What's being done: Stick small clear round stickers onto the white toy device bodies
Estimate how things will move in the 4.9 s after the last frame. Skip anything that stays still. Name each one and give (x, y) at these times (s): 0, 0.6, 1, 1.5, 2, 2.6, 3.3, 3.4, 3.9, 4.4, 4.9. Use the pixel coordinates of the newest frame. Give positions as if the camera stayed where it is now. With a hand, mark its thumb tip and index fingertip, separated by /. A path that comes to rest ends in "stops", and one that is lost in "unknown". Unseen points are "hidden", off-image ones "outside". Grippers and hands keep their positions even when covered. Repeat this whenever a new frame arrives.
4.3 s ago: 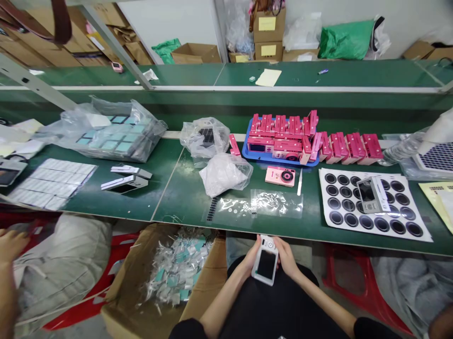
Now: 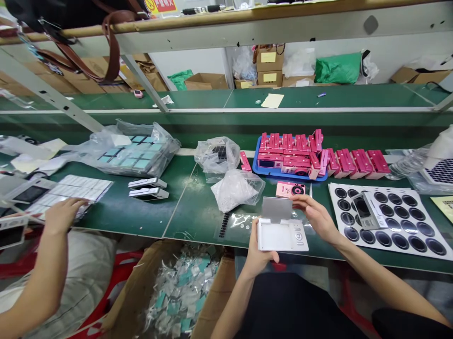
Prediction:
white toy camera body: (282, 235) (278, 231) (287, 236) (281, 231) (283, 233) (281, 231) (272, 264) (270, 265) (271, 269) (264, 257) (262, 255)
left hand: (281, 259)/(264, 217) (283, 254)/(267, 216) (289, 259)/(271, 218) (287, 254)/(268, 215) (285, 259)/(269, 217) (283, 257)/(264, 216) (263, 248)/(282, 250) (263, 253)/(277, 250) (277, 270)/(280, 252) (265, 251)/(263, 225) (261, 247)/(268, 230)
right hand: (305, 206)/(291, 199) (279, 245)/(269, 218) (294, 217)/(280, 207) (285, 245)/(276, 213) (289, 244)/(279, 209) (292, 209)/(282, 210) (229, 185)/(232, 188) (231, 181)/(233, 186) (276, 225)/(274, 227) (267, 228)/(267, 231) (273, 225)/(273, 228)

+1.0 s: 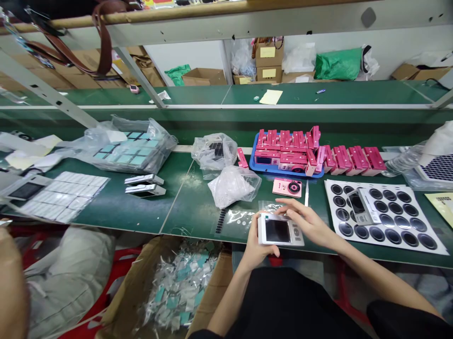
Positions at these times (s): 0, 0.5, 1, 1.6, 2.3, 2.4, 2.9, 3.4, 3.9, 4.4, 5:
white toy camera body: (280, 231) (274, 226) (277, 228) (275, 226) (267, 258) (264, 259) (266, 263) (259, 252) (256, 250) (269, 264) (274, 265)
left hand: (281, 253)/(266, 214) (279, 248)/(263, 211) (277, 252)/(264, 213) (276, 251)/(259, 211) (257, 243)/(277, 245) (258, 248)/(272, 245) (271, 264)/(275, 247) (260, 246)/(259, 221) (256, 241)/(264, 226) (267, 234)/(277, 237) (276, 237)/(283, 261)
right hand: (287, 212)/(274, 202) (278, 239)/(270, 209) (282, 239)/(273, 205) (287, 205)/(277, 206) (225, 182)/(228, 184) (228, 178)/(229, 183) (272, 221)/(270, 223) (263, 224)/(263, 226) (268, 220)/(268, 223) (277, 239)/(276, 245) (280, 247)/(278, 241)

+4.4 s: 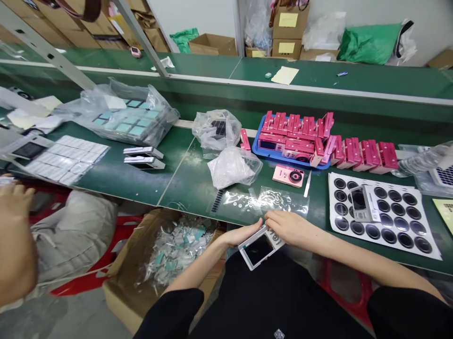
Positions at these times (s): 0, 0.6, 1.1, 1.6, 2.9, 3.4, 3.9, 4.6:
white toy camera body: (260, 247) (265, 248) (272, 255) (256, 264) hidden (253, 252) (250, 241) (266, 237)
left hand: (262, 219)/(272, 223) (271, 223)/(275, 246) (275, 228)/(283, 249) (256, 236)/(266, 252) unknown
right hand: (271, 225)/(269, 230) (273, 232)/(272, 227) (281, 237)/(277, 233) (256, 216)/(252, 206) (274, 182)/(271, 182) (215, 167)/(216, 160) (250, 175)/(248, 176) (280, 218)/(273, 221)

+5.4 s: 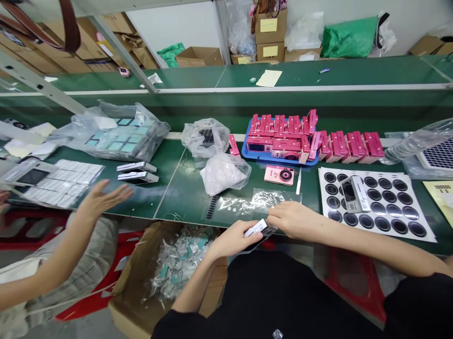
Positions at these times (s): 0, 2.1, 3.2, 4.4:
white toy camera body: (258, 233) (247, 245) (148, 190) (130, 179)
white toy camera body: (354, 194) (354, 194) (353, 193) (259, 224)
left hand: (264, 233)/(257, 239) (248, 232)/(262, 246) (163, 188)/(163, 182) (253, 242)/(245, 207)
right hand: (272, 220)/(275, 226) (255, 237)/(253, 246) (353, 202)/(353, 203) (266, 200)/(254, 196)

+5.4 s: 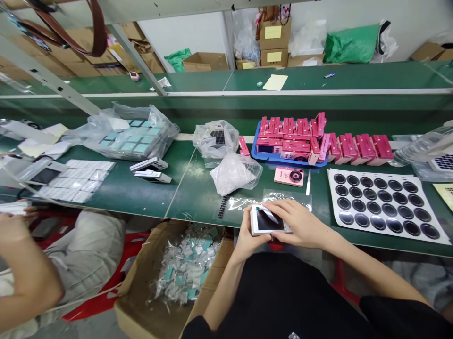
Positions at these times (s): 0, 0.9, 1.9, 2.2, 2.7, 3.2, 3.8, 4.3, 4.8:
white toy camera body: (270, 219) (279, 224) (273, 221) (275, 222) (272, 220) (276, 222) (274, 220) (278, 225) (275, 224)
left hand: (270, 236)/(257, 206) (274, 245)/(263, 207) (270, 240)/(259, 205) (273, 242)/(260, 205) (270, 238)/(259, 205) (273, 242)/(262, 207) (274, 240)/(262, 207) (276, 246)/(264, 209) (274, 242)/(262, 207)
right hand: (272, 233)/(261, 207) (286, 206)/(271, 190) (274, 236)/(262, 209) (281, 209)/(266, 189) (273, 234)/(261, 208) (282, 218)/(267, 201) (276, 231)/(264, 204) (285, 210)/(270, 190) (278, 235)/(265, 209)

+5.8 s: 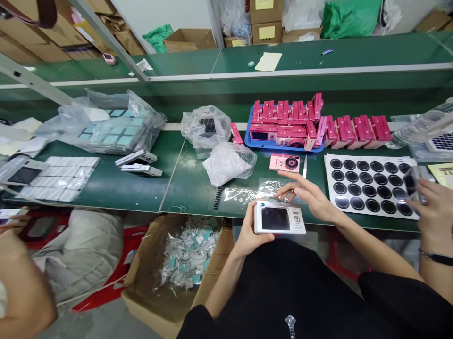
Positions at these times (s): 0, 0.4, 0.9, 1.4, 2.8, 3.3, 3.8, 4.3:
white toy camera body: (279, 218) (280, 211) (259, 179) (246, 192) (241, 203) (241, 202) (241, 202) (257, 193)
strip of small black stickers: (217, 199) (217, 199) (211, 196) (216, 196) (216, 203) (213, 206) (199, 210) (228, 211)
left hand: (274, 238)/(263, 201) (273, 224)/(263, 194) (216, 194)/(216, 191) (224, 191)/(224, 194) (203, 188)/(204, 190) (196, 196)/(198, 202) (184, 204)/(183, 209) (221, 197)/(219, 201)
right hand: (294, 188)/(278, 173) (287, 198)/(283, 205) (266, 183)/(264, 178) (255, 196)/(252, 191) (249, 207)/(246, 201) (249, 207)/(246, 201) (250, 207)/(245, 201) (267, 193)/(266, 191)

